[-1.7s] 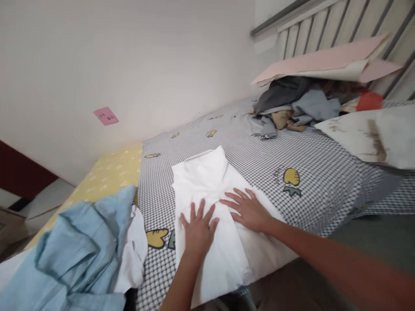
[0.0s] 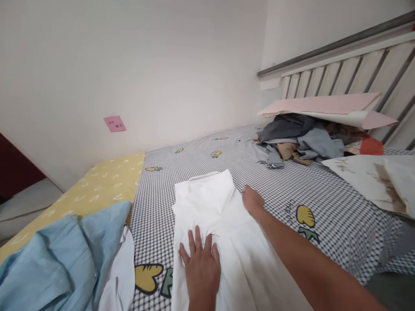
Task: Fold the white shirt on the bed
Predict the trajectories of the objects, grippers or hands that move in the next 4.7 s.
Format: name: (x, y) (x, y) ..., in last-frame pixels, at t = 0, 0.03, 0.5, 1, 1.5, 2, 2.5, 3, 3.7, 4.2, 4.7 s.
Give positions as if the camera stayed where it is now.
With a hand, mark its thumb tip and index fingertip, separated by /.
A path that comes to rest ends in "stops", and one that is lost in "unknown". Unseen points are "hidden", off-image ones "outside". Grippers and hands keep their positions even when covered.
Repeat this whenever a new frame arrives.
white shirt: (224, 242) (224, 242) (225, 243) (225, 241) (227, 238) (226, 242) (227, 246) (223, 255) (230, 253) stops
left hand: (212, 244)/(210, 235) (212, 245)/(210, 235) (214, 245)/(211, 234) (212, 244)/(209, 233) (211, 243)/(208, 230) (209, 243)/(206, 230) (202, 245)/(199, 233) (188, 254)/(198, 234) outside outside outside/(180, 296)
right hand: (249, 191)/(246, 191) (251, 190)/(247, 189) (231, 197)/(231, 189) (240, 184)/(240, 188) (242, 184)/(242, 186) (219, 210)/(215, 201) (208, 247)/(202, 240) (205, 250)/(200, 233) (318, 285)/(300, 255) (319, 277)/(284, 280) (292, 288)/(269, 277)

